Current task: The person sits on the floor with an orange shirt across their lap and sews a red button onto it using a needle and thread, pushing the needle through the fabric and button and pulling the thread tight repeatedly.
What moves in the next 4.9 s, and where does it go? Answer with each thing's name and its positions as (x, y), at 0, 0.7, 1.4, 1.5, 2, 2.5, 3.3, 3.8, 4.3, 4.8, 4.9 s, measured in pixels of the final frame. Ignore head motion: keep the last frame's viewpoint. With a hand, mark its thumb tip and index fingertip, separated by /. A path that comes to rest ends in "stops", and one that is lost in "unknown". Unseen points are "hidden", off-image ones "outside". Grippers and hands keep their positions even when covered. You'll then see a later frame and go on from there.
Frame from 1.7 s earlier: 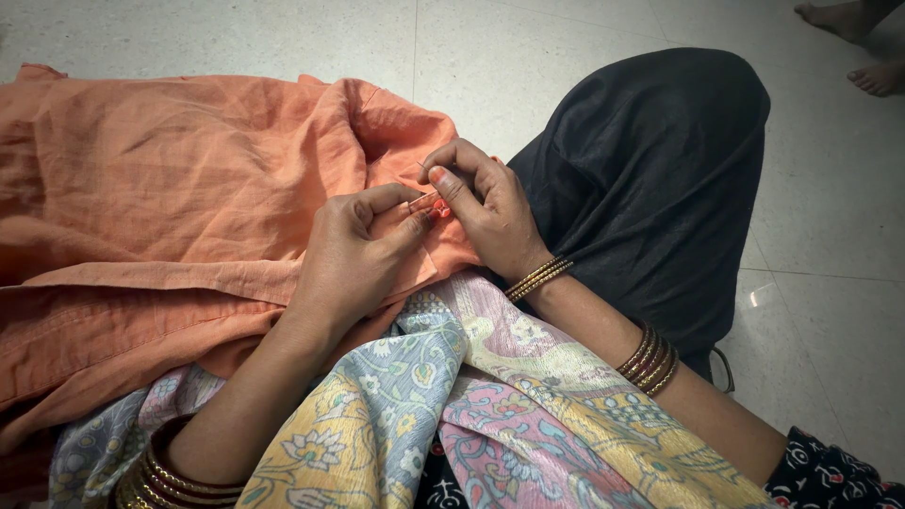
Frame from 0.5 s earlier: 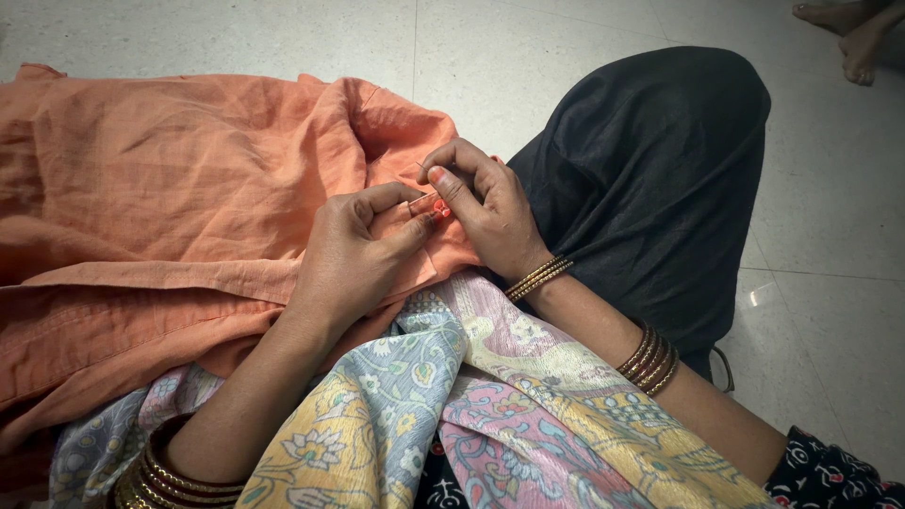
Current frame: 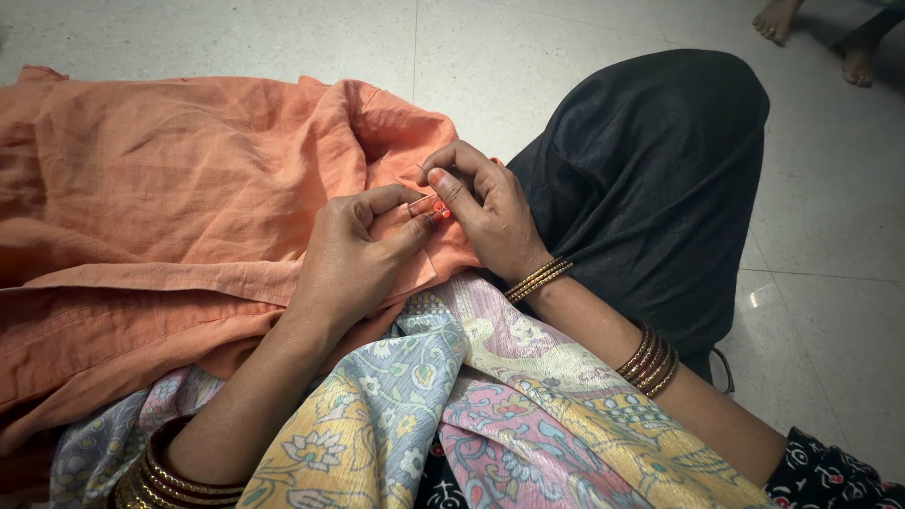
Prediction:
red button: (441, 211) (440, 213) (440, 213) (439, 215) (438, 214) (434, 204) (405, 175) (382, 161) (367, 161) (387, 167) (386, 167)
sewing needle with thread: (426, 178) (424, 180) (424, 179) (424, 179) (423, 179) (431, 172) hidden hidden hidden (403, 170) (401, 173)
left hand: (431, 220)/(435, 210) (430, 221)/(436, 209) (430, 223)/(435, 208) (429, 224)/(436, 210) (425, 224)/(434, 209) (425, 210)/(432, 207) (393, 182)/(405, 179) (370, 170)/(386, 167) (352, 166)/(371, 166) (368, 176)/(378, 162) (368, 177)/(381, 162)
right hand: (436, 174)/(424, 180) (436, 177)/(425, 182) (437, 177)/(425, 183) (436, 178)/(426, 182) (435, 177)/(424, 184) (442, 167)/(433, 176) (622, 37)/(597, 36) (802, 5)/(796, 58) outside/(673, 0) (421, 178)/(403, 154) (421, 182)/(402, 155)

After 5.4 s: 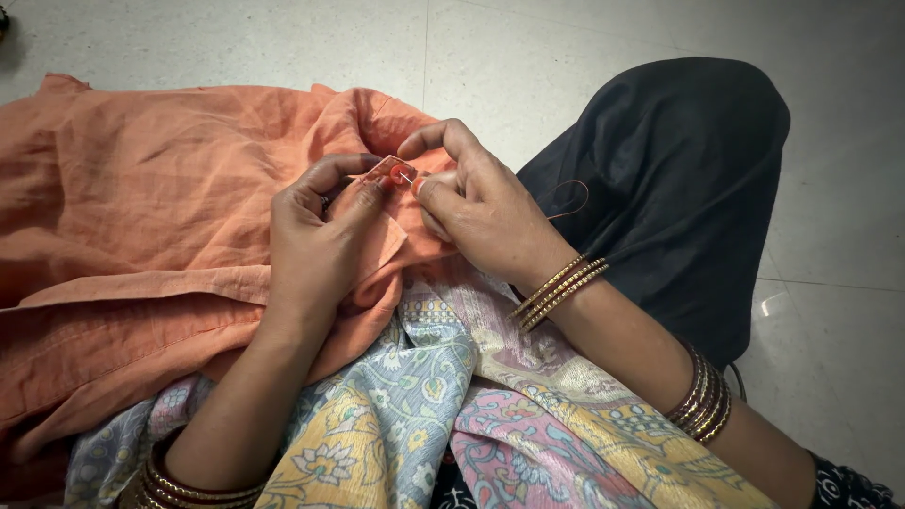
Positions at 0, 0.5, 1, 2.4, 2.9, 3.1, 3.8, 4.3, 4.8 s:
sewing needle with thread: (407, 180) (411, 180) (412, 180) (407, 178) (408, 185) (398, 187) (428, 176) (424, 177) (421, 182)
left hand: (378, 181)/(387, 164) (390, 183)/(392, 172) (392, 187)/(393, 179) (397, 190)/(401, 165) (393, 191)/(396, 182) (377, 183)/(380, 175) (382, 180)/(388, 176) (379, 178)/(384, 167) (401, 192)/(404, 177)
right hand: (423, 186)/(404, 155) (429, 189)/(407, 155) (432, 190)/(412, 156) (418, 181)/(416, 151) (419, 186)/(422, 159) (402, 196)/(401, 164) (438, 189)/(423, 182) (438, 197)/(419, 184) (437, 204)/(417, 187)

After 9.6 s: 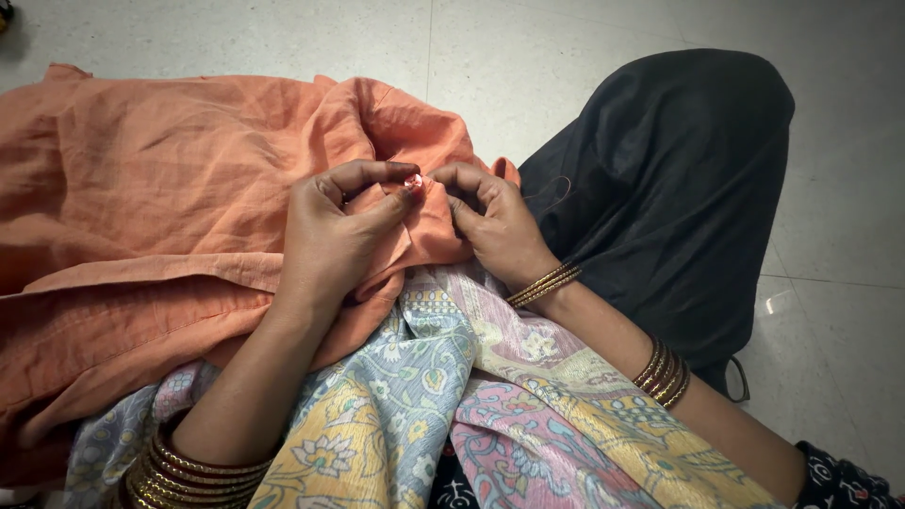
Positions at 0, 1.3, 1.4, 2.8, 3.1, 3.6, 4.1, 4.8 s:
right hand: (443, 196)/(423, 184) (443, 196)/(423, 184) (442, 195)/(422, 184) (438, 202)/(410, 197) (440, 203)/(415, 203) (442, 200)/(415, 198) stops

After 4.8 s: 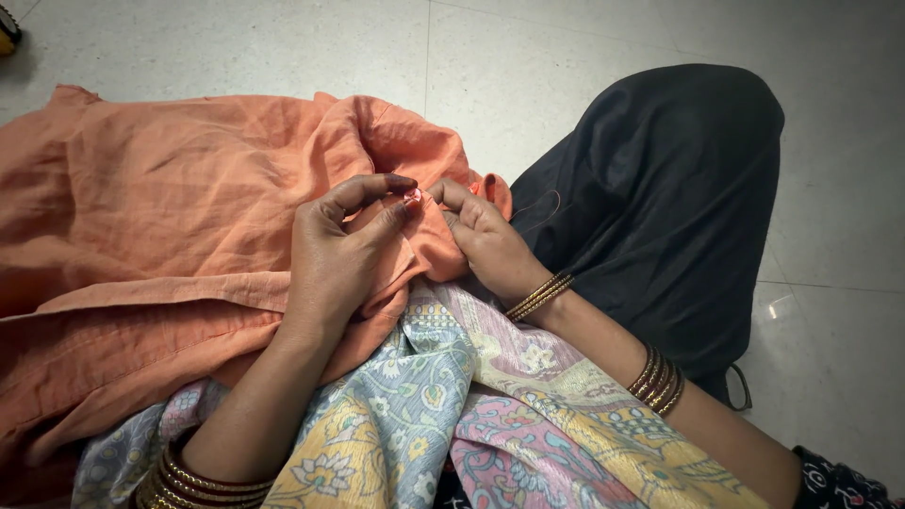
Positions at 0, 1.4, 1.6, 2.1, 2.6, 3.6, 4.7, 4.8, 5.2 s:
sewing needle with thread: (426, 194) (426, 198) (426, 200) (427, 195) (425, 189) (428, 195) (403, 194) (403, 195) (400, 202)
left hand: (409, 202)/(409, 188) (406, 208)/(411, 196) (407, 207)/(414, 196) (409, 205)/(416, 193) (410, 203)/(411, 193) (412, 212)/(416, 199) (393, 203)/(404, 204) (397, 207)/(411, 209) (400, 208)/(413, 210)
right hand: (440, 220)/(408, 207) (439, 218)/(413, 211) (440, 217)/(415, 215) (440, 213)/(419, 213) (439, 208)/(412, 202) (435, 208)/(413, 200) (412, 190)/(408, 184) (413, 190)/(411, 183) (416, 199)/(410, 195)

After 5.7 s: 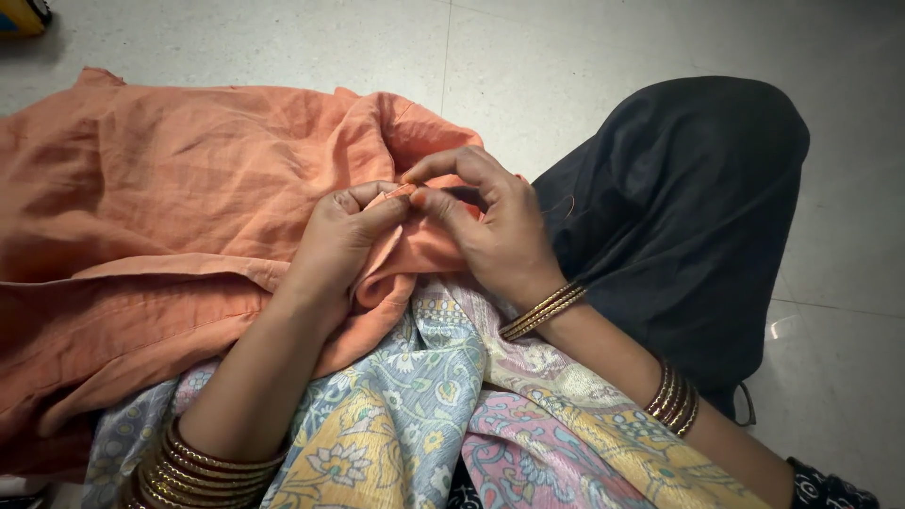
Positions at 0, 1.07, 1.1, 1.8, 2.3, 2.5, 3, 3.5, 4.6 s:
orange shirt: (250, 226) (246, 221) (246, 222) (238, 220) (239, 218) (240, 218) (231, 219) (229, 216) (237, 216)
red button: hidden (411, 186) (407, 181) (371, 161) (365, 156) (365, 155) (350, 149) (364, 144) (366, 151)
sewing needle with thread: (409, 187) (473, 92) (474, 90) (460, 203) (472, 242) (476, 233) (537, 174) (432, 146) (389, 118)
left hand: (404, 196)/(419, 202) (404, 183)/(410, 197) (400, 181)/(409, 193) (364, 165)/(370, 175) (359, 159)/(365, 166) (356, 159)/(364, 162) (341, 153)/(350, 157) (343, 148)/(354, 164) (354, 150)/(378, 167)
right hand: (421, 197)/(418, 186) (475, 115)/(467, 124) (477, 114)/(469, 122) (472, 211)/(463, 218) (487, 250)/(489, 264) (495, 241)/(492, 252) (551, 184)/(545, 194) (441, 149)/(430, 150) (394, 137)/(381, 135)

